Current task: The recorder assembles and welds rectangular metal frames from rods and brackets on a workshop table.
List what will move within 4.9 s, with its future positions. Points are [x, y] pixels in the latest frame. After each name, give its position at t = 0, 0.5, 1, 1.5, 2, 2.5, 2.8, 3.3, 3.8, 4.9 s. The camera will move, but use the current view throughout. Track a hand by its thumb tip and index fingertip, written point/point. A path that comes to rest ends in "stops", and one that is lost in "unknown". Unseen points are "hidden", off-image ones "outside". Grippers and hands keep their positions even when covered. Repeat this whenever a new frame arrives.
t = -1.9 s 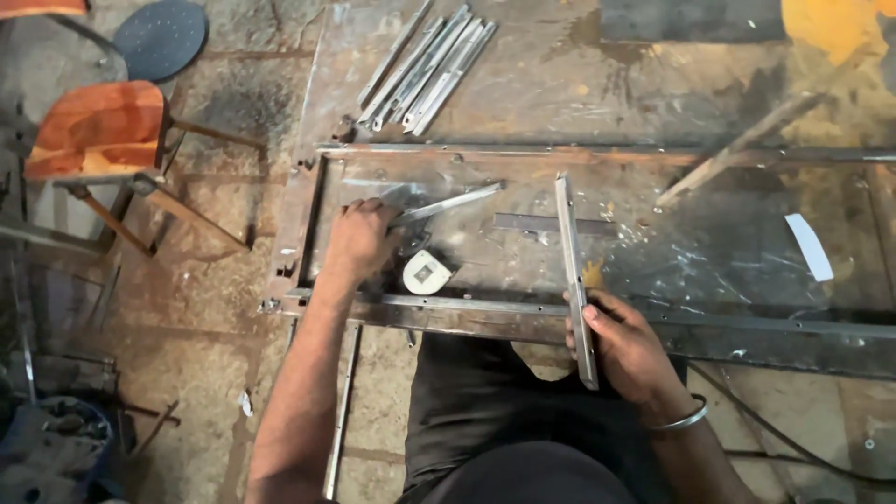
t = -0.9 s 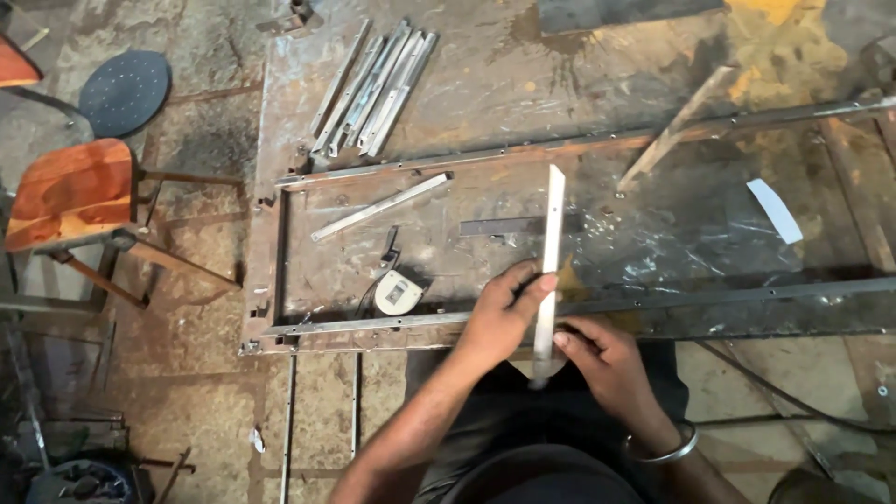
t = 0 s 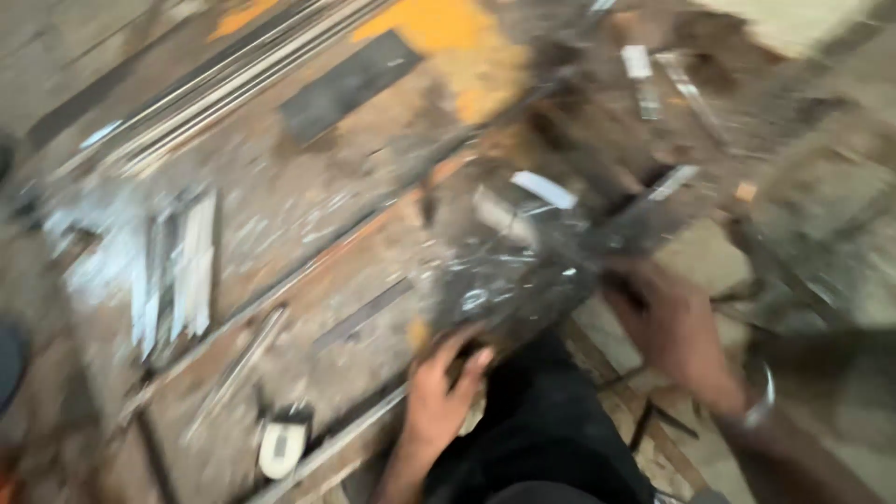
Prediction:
short mitred metal bar: [539, 241] [390, 354] [357, 367] [345, 368] [292, 392] [323, 358] [308, 219] [259, 202] stops
short mitred metal bar: [238, 370] [238, 370] [238, 370] [238, 370] [238, 370] [238, 370] [238, 370] [193, 346] [231, 348] [318, 360]
left hand: [486, 353]/[478, 323] [421, 364]/[425, 341] [390, 383]/[393, 338] [383, 382]/[389, 339] [293, 400]/[301, 359] [344, 365]/[341, 344] [335, 389]/[327, 378] [282, 413]/[253, 407] [280, 417]/[252, 409] [370, 368]/[375, 344]
right hand: [614, 293]/[618, 264] [499, 358]/[494, 320] [490, 363]/[479, 331] [470, 366]/[460, 332] [459, 371]/[456, 332] [438, 353]/[439, 348] [345, 221]/[356, 235] [255, 281]/[256, 269] [305, 334]/[317, 335] [391, 375]/[396, 349]

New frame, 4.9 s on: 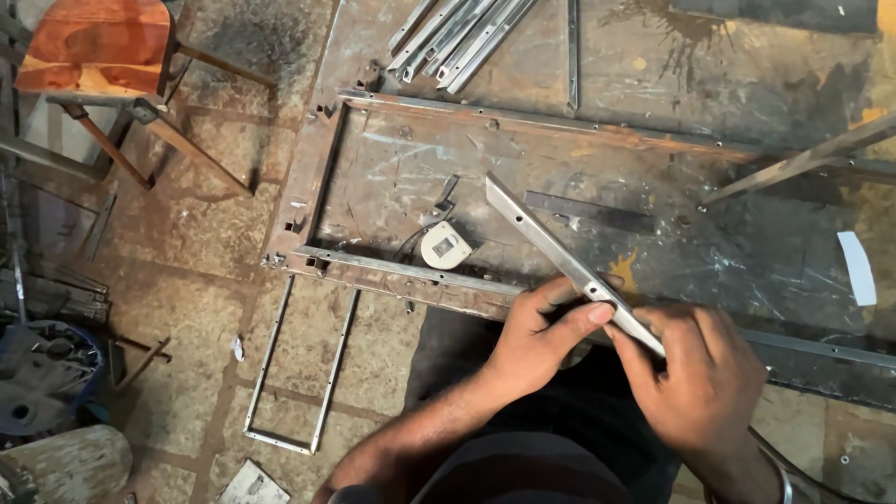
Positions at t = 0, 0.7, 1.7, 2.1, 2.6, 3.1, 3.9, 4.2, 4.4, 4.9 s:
short mitred metal bar: [581, 273] [569, 268] [568, 308] [538, 286] [496, 244] [506, 251] [529, 255] [682, 349] [876, 330] outside
left hand: [603, 312]/[613, 290] [585, 296]/[600, 291] [605, 345]/[613, 321] [545, 275]/[566, 275] [490, 257]/[514, 239] [516, 271]/[529, 249] [519, 270]/[537, 270] [648, 377]/[639, 363] [666, 353]/[665, 318] [650, 320]/[638, 292]
right hand: [610, 330]/[645, 318] [605, 349]/[634, 319] [631, 362]/[633, 329] [662, 358]/[623, 332] [638, 373]/[636, 332] [647, 360]/[652, 330] [661, 371]/[671, 345] [638, 395]/[662, 362] [777, 394]/[788, 379] outside

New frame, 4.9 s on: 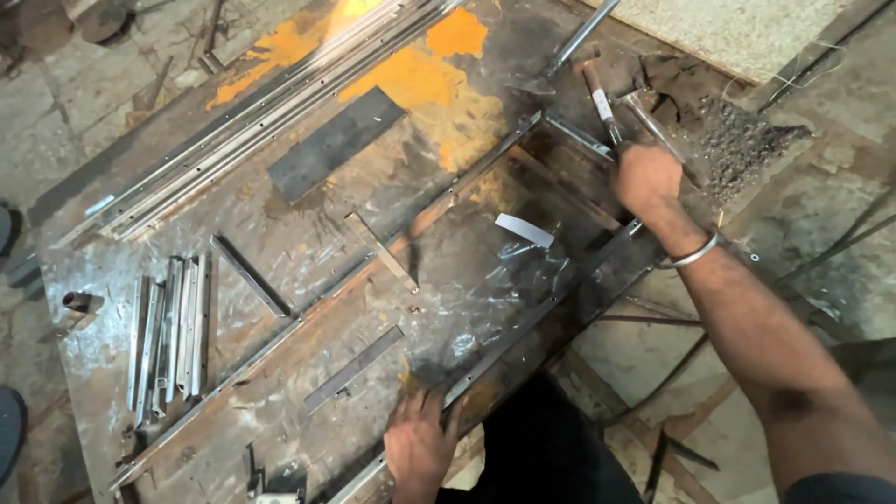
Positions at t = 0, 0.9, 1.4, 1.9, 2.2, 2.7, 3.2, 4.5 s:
short mitred metal bar: [595, 148] [614, 173] [597, 160] [591, 151] [587, 154] [580, 159] [573, 164] hidden
left hand: [462, 400]/[440, 388] [450, 398]/[434, 381] [453, 395]/[436, 383] [456, 391]/[439, 381] [466, 397]/[447, 382] [447, 430]/[428, 407] [504, 394]/[488, 365] [151, 459]/[148, 458]
right hand: [609, 165]/[624, 161] [627, 196]/[642, 185] [608, 178]/[627, 175] [609, 172]/[624, 176] [561, 180]/[570, 181] [532, 189]/[555, 183] [580, 182]/[606, 182] [508, 342]/[520, 323]

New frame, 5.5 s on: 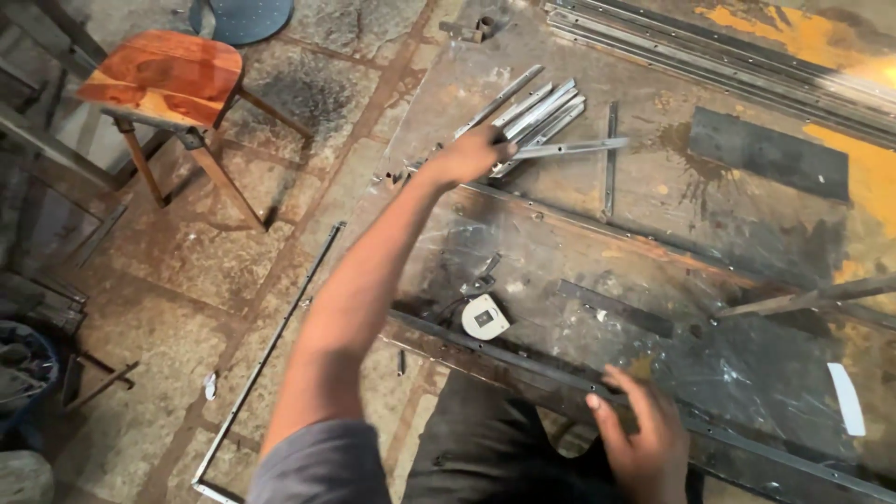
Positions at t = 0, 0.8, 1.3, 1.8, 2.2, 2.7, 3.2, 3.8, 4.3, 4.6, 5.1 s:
short mitred metal bar: [560, 148] [436, 290] [402, 232] [391, 232] [391, 230] [391, 231] [399, 235] [432, 213] [404, 250] [406, 245] [427, 210]
long drilled metal rail: [672, 249] [672, 249] [672, 249] [656, 251] [648, 247] [645, 251] [650, 256] [570, 225] [656, 283] [649, 278] [600, 217]
left hand: [510, 149]/[500, 151] [356, 350]/[327, 321] [388, 262]/[382, 247] [382, 255]/[369, 255] [396, 238]/[380, 238] [401, 227]/[386, 224] [412, 236]/[396, 232] [443, 219]/[436, 181] [417, 244]/[409, 219] [422, 239]/[412, 213] [427, 215]/[422, 217]
right hand: [592, 396]/[610, 366] [458, 301]/[441, 272] [438, 230]/[421, 205] [505, 208]/[512, 194] [500, 206]/[509, 193] [497, 209]/[506, 194] [487, 205]/[496, 192] [462, 353]/[471, 320] [489, 215]/[503, 204] [494, 208]/[513, 197] [526, 189]/[537, 178]

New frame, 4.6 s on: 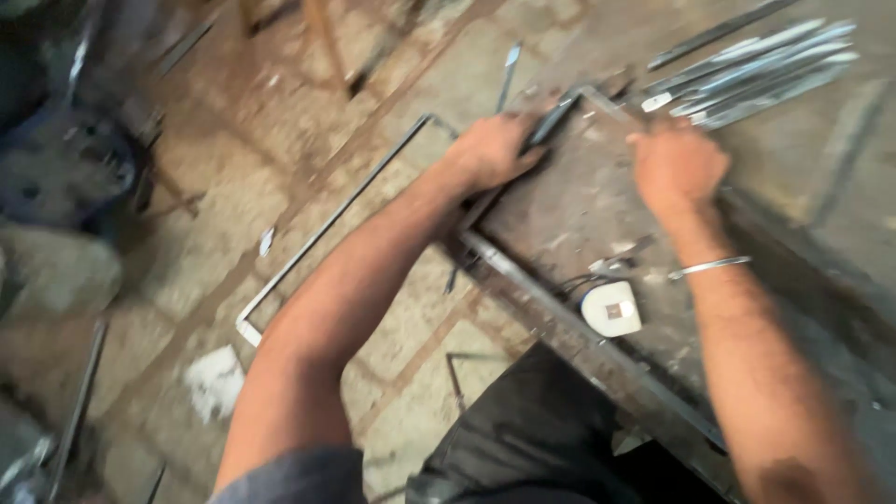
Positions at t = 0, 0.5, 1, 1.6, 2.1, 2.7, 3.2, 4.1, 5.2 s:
short mitred metal bar: [522, 154] [556, 118] [553, 118] [501, 142] [494, 140] [491, 145] [517, 132] [504, 128] [494, 134]
long drilled metal rail: [819, 266] [777, 175] [760, 183] [795, 235] [795, 228] [792, 225] [773, 220] [790, 226] [787, 214]
left hand: [543, 151]/[540, 117] [555, 124]/[546, 127] [550, 126]/[545, 128] [500, 147]/[496, 150] [492, 148]/[483, 151] [492, 152]/[479, 153] [515, 142]/[510, 147] [502, 137]/[492, 138] [502, 136]/[487, 138]
right hand: [635, 135]/[663, 126] [687, 118]/[707, 108] [624, 154]/[672, 120] [607, 137]/[628, 113] [604, 129]/[621, 124] [599, 128]/[613, 125] [612, 139]/[642, 109] [619, 125]/[637, 126] [609, 124]/[625, 123]

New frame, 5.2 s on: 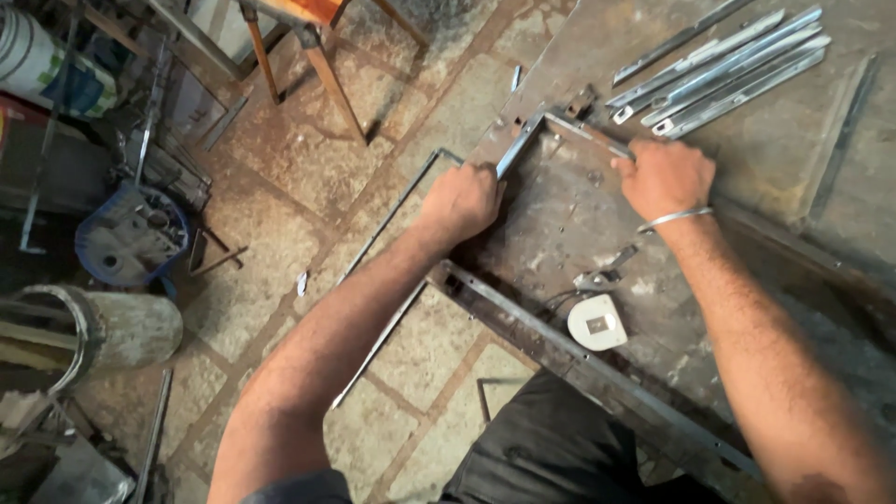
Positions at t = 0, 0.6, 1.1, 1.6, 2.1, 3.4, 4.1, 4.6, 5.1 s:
short mitred metal bar: [493, 179] [517, 163] [526, 161] [521, 160] [513, 158] [480, 166] hidden hidden hidden
long drilled metal rail: [826, 262] [791, 214] [820, 259] stops
long drilled metal rail: [672, 417] [672, 417] [660, 424] [661, 419] [690, 426] [737, 453] stops
left hand: [500, 182]/[486, 183] [516, 171]/[511, 169] [523, 169]/[522, 163] [524, 168]/[517, 161] [518, 169]/[503, 163] [489, 177]/[466, 176] unknown
right hand: [617, 162]/[635, 159] [621, 176]/[662, 143] [514, 318]/[528, 315] [513, 314]/[526, 309] [513, 311]/[528, 292] [707, 438]/[734, 395] outside outside outside

